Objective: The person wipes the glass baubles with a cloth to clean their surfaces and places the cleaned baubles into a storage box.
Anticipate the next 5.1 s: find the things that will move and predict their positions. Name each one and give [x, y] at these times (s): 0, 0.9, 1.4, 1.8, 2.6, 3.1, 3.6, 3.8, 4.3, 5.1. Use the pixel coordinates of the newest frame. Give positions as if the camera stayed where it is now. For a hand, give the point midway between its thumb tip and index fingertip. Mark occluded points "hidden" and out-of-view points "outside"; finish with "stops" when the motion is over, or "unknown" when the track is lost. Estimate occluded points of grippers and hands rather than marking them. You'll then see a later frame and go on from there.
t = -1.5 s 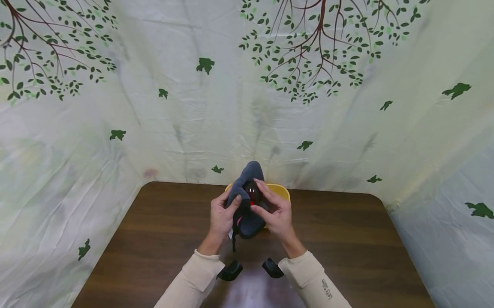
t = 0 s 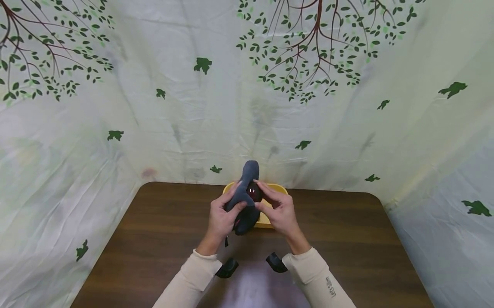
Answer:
blue-gray cloth: [244, 195] [244, 199] [244, 198] [243, 199] [245, 198] [242, 197] [217, 198] [207, 202] [199, 211] [200, 223]
red glass bauble: [253, 192] [254, 197] [255, 195] [254, 195] [257, 197] [259, 201] [268, 202] [273, 202] [276, 206] [274, 211]
left hand: [237, 191] [236, 192] [236, 195] [234, 191] [240, 197] [233, 194] [210, 194] [201, 199] [195, 209] [202, 226]
right hand: [249, 192] [247, 196] [247, 190] [246, 192] [248, 191] [251, 194] [260, 196] [266, 196] [268, 202] [266, 208]

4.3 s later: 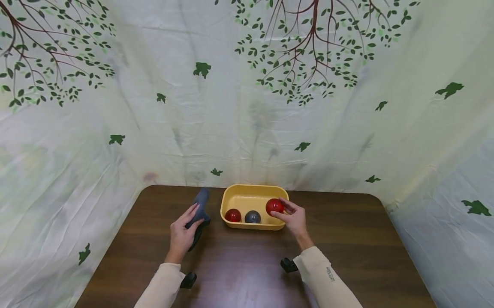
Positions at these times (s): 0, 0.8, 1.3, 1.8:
blue-gray cloth: [200, 214] [201, 226] [202, 232] [203, 237]
red glass bauble: [275, 207] [274, 212] [262, 211] [262, 211]
left hand: [195, 212] [203, 228] [208, 236] [214, 245]

